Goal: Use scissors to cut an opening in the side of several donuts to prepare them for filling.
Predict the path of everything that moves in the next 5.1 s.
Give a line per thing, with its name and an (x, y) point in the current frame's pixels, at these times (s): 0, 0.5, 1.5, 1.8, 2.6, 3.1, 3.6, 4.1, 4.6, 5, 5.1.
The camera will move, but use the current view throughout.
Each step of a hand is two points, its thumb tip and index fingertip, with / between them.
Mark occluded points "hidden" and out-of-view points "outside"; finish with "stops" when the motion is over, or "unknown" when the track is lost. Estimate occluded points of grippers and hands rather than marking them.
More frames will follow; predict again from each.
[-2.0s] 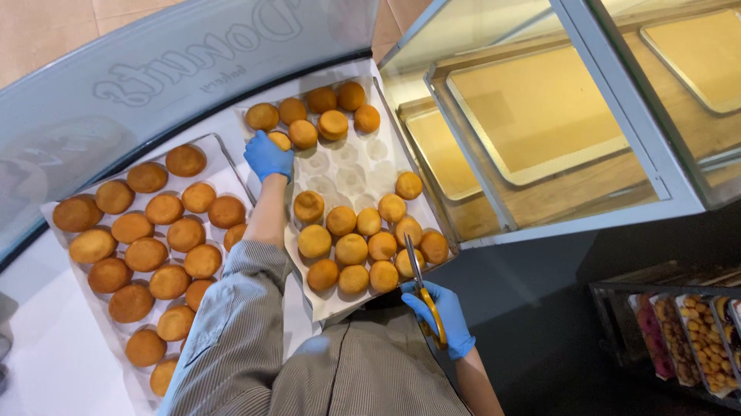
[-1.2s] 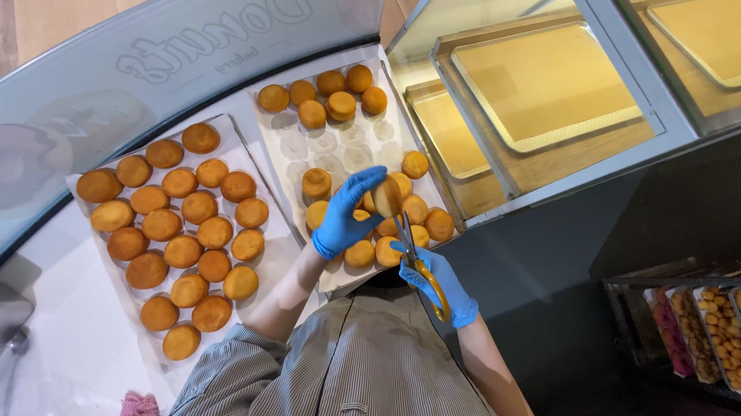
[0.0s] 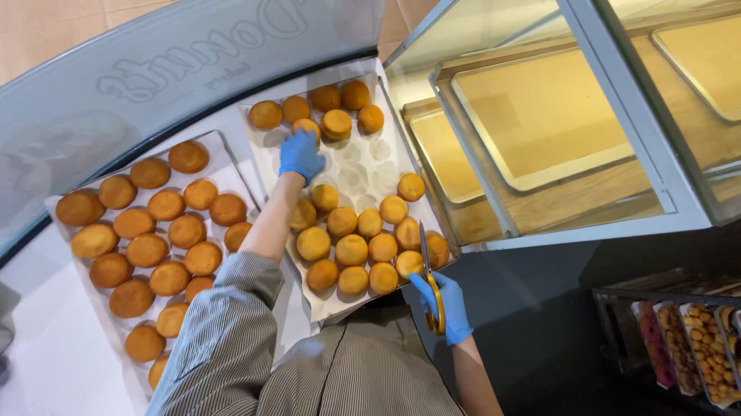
yellow-handled scissors: (431, 281) (432, 288) (408, 276) (424, 267) (429, 275) (438, 291) (424, 259) (432, 253) (427, 260) (431, 290) (431, 288)
small golden donut: (306, 129) (349, 150) (388, 232) (361, 178) (352, 186) stops
small golden donut: (336, 124) (336, 124) (336, 124) (336, 124) (385, 178) (429, 242) (395, 197) (377, 172) stops
small golden donut: (370, 118) (370, 118) (370, 118) (370, 118) (370, 118) (370, 118) (370, 118) (374, 119) (383, 156) (406, 211) (416, 232)
left hand: (322, 155)/(313, 132) (357, 166)/(343, 133) (385, 248)/(374, 191) (351, 176)/(366, 153) (388, 194)/(378, 157) (424, 269)/(428, 226) (387, 214)/(393, 165) (376, 128)/(377, 101) (389, 177)/(376, 140) (409, 231)/(404, 189) (413, 250)/(416, 210)
right hand: (412, 278)/(415, 281) (414, 288)/(410, 275) (394, 279)/(391, 279) (408, 266)/(407, 270) (417, 279)/(402, 265) (426, 290)/(410, 283) (411, 256)/(404, 264) (419, 251)/(417, 261) (411, 265)/(409, 242) (411, 293)/(409, 263) (411, 289)/(410, 263)

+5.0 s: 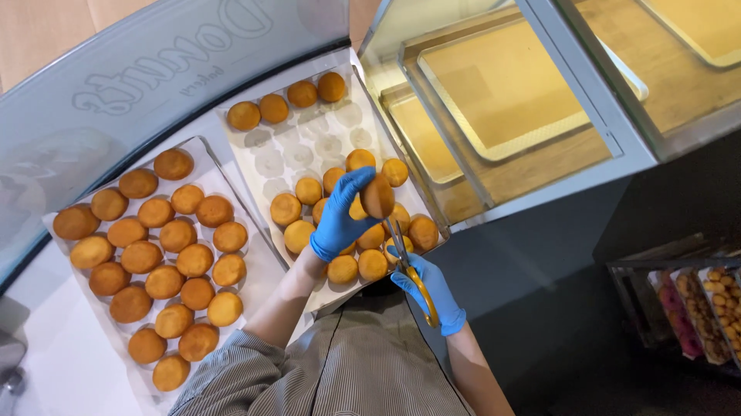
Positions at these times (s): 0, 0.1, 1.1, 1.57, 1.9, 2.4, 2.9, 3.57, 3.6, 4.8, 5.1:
yellow-handled scissors: (411, 273) (411, 271) (404, 238) (402, 244) (397, 248) (423, 271) (422, 264) (388, 228) (388, 228) (401, 246) (401, 251)
small golden donut: (376, 196) (389, 216) (364, 144) stops
golden-brown donut: (331, 88) (331, 88) (331, 88) (342, 110) (334, 142) (397, 171) (405, 208) (337, 141) (338, 139) (333, 151) (333, 151)
golden-brown donut: (302, 94) (302, 94) (302, 94) (302, 94) (302, 94) (302, 94) (302, 94) (302, 94) (302, 94) (363, 159) (377, 199)
left hand: (383, 216)/(372, 175) (390, 235)/(385, 194) (371, 127)/(365, 130) (343, 124)/(345, 109) (345, 167)/(332, 135) (404, 201)/(396, 153) (407, 235)/(404, 190) (335, 162)/(340, 131) (334, 158)/(339, 129) (367, 181)/(353, 133) (383, 227)/(370, 179)
right hand: (390, 276)/(388, 248) (391, 273)/(390, 248) (389, 239)/(390, 239) (387, 245)/(388, 244) (381, 251)/(380, 242) (402, 276)/(397, 252) (402, 263)/(396, 250) (373, 231)/(377, 237) (374, 230)/(378, 235) (382, 250)/(379, 229) (380, 252)/(378, 241)

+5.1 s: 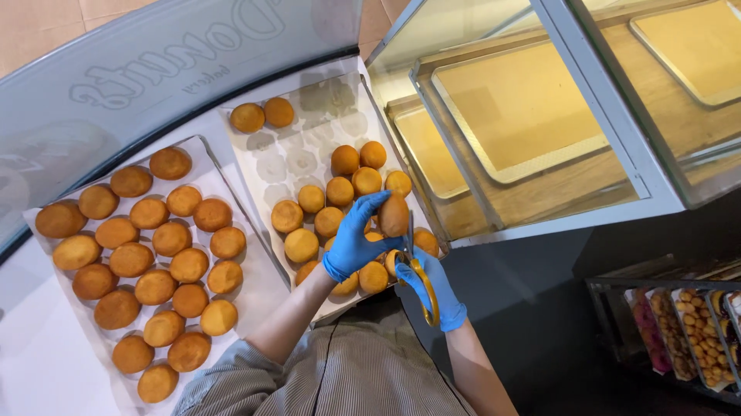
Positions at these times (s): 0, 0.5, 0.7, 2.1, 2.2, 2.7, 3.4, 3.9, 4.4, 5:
yellow-handled scissors: (415, 266) (387, 243) (387, 237) (391, 274) (383, 270) (362, 243) (368, 234) (387, 271) (393, 279) (418, 270)
golden-brown donut: (394, 215) (340, 165) (319, 169) stops
golden-brown donut: (278, 112) (278, 112) (278, 112) (367, 222) (357, 221) (324, 191) (294, 176) stops
golden-brown donut: (247, 118) (247, 118) (247, 118) (247, 118) (247, 118) (247, 118) (272, 133) (347, 197) (370, 235) (359, 197)
left hand: (399, 242)/(390, 195) (329, 189)/(334, 156) (325, 185)/(321, 164) (371, 243)/(355, 207) (361, 237)/(348, 205) (312, 203)/(308, 173) (283, 143)/(261, 120) (355, 218)/(342, 184) (375, 256)/(350, 195) (258, 146)/(233, 131)
right hand: (395, 267)/(391, 255) (370, 249)/(382, 253) (369, 242)/(379, 245) (371, 279)/(376, 269) (364, 280)/(366, 266) (346, 249)/(350, 247) (353, 241)/(352, 232) (366, 281)/(360, 257) (377, 282)/(374, 284) (401, 271)/(404, 278)

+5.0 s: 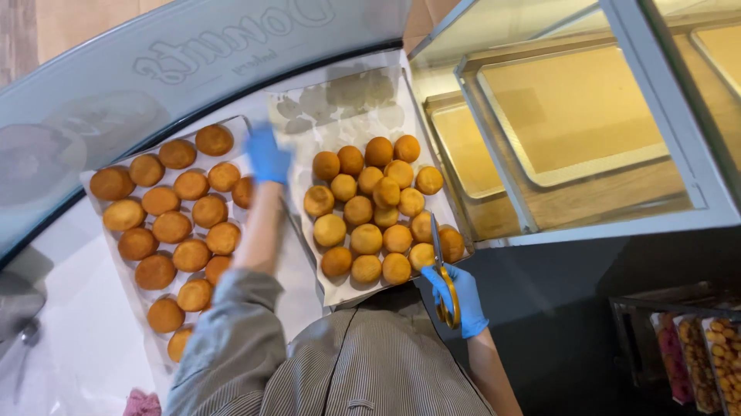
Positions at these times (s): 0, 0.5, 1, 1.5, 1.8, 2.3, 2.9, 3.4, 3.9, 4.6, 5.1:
yellow-handled scissors: (442, 272) (439, 289) (449, 297) (457, 298) (453, 299) (452, 298) (453, 294) (463, 304) (481, 314) (454, 292) (447, 294)
large brown donut: (214, 140) (217, 151) (435, 204) (468, 248) (458, 250) (360, 223) (353, 214) stops
large brown donut: (243, 192) (243, 192) (243, 192) (243, 192) (243, 192) (243, 192) (251, 200) (363, 186) (487, 213) (443, 247) (338, 169)
left hand: (289, 143)/(266, 128) (228, 161)/(201, 147) (430, 225)/(413, 170) (449, 264)/(455, 216) (438, 262)/(446, 215) (356, 243)/(347, 210) (267, 205)/(236, 188) (358, 204)/(346, 171) (470, 240)/(463, 182) (427, 255)/(431, 208) (340, 184)/(332, 163)
right hand: (426, 272)/(428, 279) (422, 288)/(423, 285) (427, 303)/(423, 278) (436, 301)/(435, 273) (431, 300)/(434, 285) (434, 300)/(432, 297) (437, 293)/(438, 293) (444, 308)/(443, 292) (458, 316)/(456, 292) (433, 288)/(434, 284) (428, 296)/(431, 296)

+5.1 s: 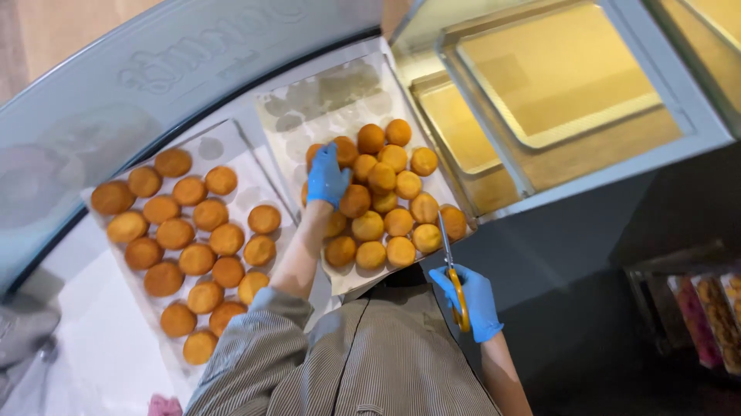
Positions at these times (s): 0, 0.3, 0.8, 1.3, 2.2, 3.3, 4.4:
yellow-handled scissors: (453, 275) (454, 280) (440, 281) (444, 282) (438, 270) (457, 286) (442, 274)
golden-brown donut: (221, 180) (201, 176) (320, 156) (429, 196) (402, 219) hidden (385, 216)
golden-brown donut: (264, 218) (264, 218) (264, 218) (264, 218) (264, 218) (436, 191) (383, 178)
left hand: (346, 168)/(338, 147) (257, 156)/(231, 143) (328, 179)/(312, 143) (412, 218)/(416, 173) (389, 230)/(400, 196) (440, 219)/(429, 168) (383, 186)/(369, 149)
right hand: (433, 277)/(437, 278) (436, 279)/(439, 278) (419, 287)/(419, 262) (421, 289)/(421, 255) (418, 270)/(424, 271) (436, 291)/(432, 270) (423, 274)/(426, 273)

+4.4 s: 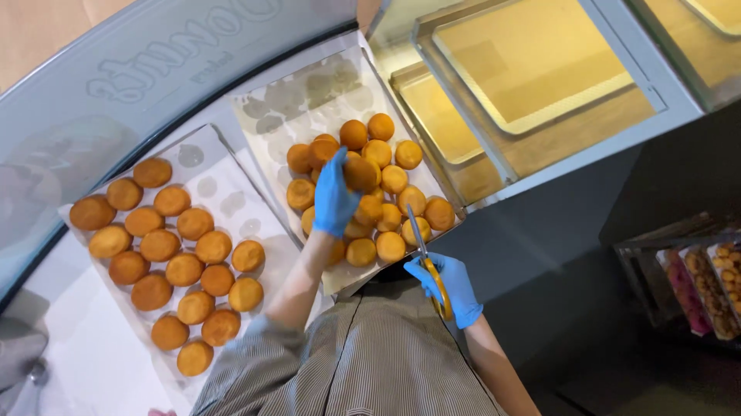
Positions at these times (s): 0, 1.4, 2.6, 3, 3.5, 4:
yellow-handled scissors: (428, 265) (409, 275) (386, 264) (397, 262) (417, 263) (416, 263)
golden-brown donut: (360, 174) (387, 140) stops
golden-brown donut: (248, 255) (329, 191) (324, 198) (277, 140) stops
large brown donut: (152, 172) (152, 172) (152, 172) (152, 172) (166, 162) (269, 143)
left hand: (361, 183)/(342, 147) (346, 219)/(318, 170) (317, 210)/(305, 171) (278, 125)/(270, 122) (173, 170)/(141, 165) (286, 167)/(260, 139)
right hand: (409, 267)/(413, 266) (389, 284)/(384, 261) (366, 271)/(378, 273) (379, 268)/(389, 267) (398, 268)/(408, 269) (395, 272)/(399, 259)

